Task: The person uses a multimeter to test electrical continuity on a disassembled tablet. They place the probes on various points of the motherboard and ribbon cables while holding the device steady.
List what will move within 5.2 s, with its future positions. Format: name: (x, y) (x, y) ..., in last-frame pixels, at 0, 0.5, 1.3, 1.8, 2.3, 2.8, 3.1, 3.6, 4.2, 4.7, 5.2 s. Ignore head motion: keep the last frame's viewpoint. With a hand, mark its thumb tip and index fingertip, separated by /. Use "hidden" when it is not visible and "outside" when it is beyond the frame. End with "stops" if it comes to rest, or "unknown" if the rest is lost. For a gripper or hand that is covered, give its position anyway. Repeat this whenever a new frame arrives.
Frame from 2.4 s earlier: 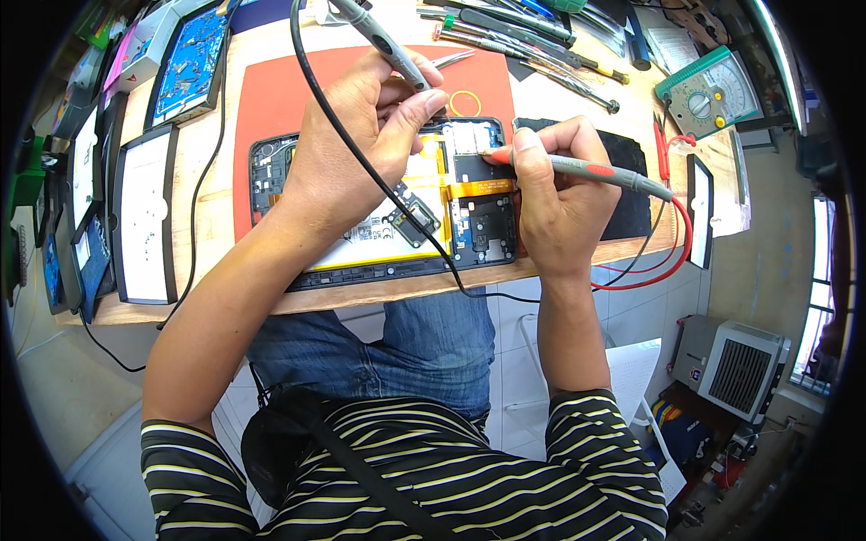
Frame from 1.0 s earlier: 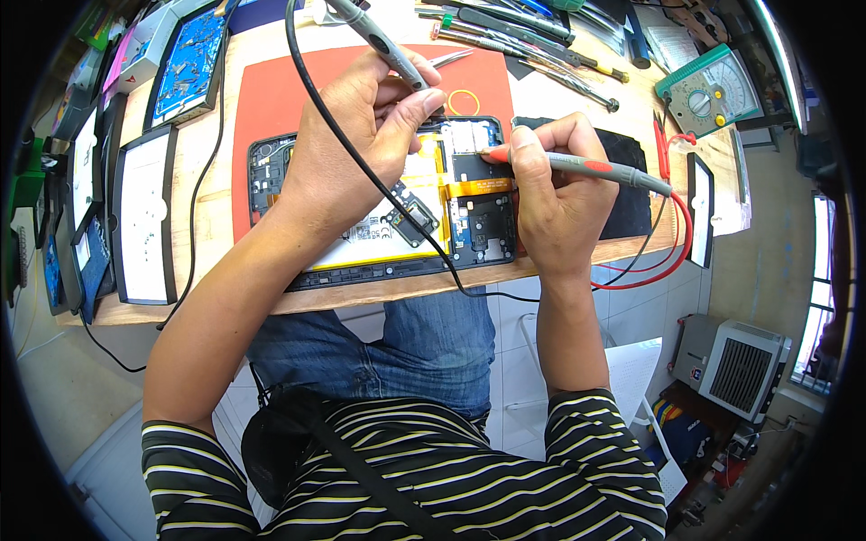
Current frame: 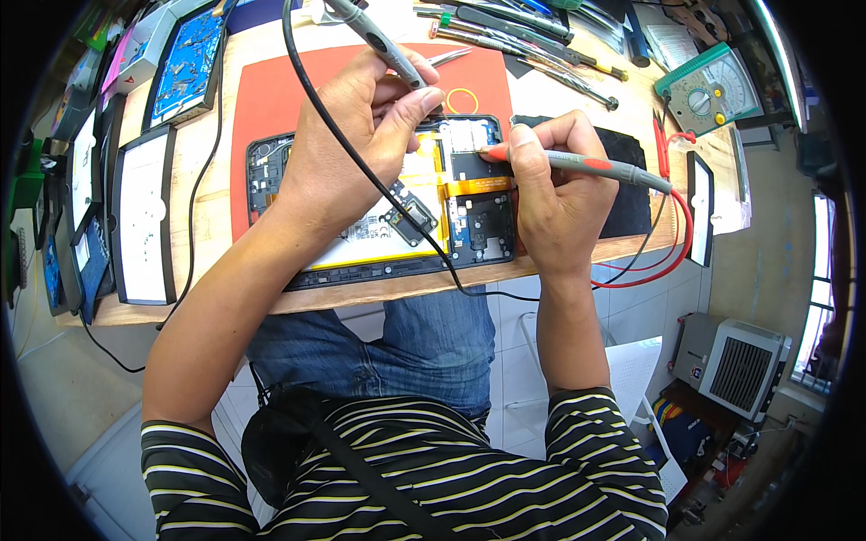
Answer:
gray multimeter probe with black lead: (379, 43) (376, 42) (370, 44) (357, 52) (352, 51) (353, 50) (355, 49) (358, 52) (352, 53) (360, 51) (360, 50)
red and gray multimeter probe with red lead: (576, 162) (610, 157) (601, 165) (600, 171) stops
right hand: (519, 129)/(526, 148) (554, 123)/(558, 143) (546, 127)/(548, 147) (548, 136)/(553, 154) stops

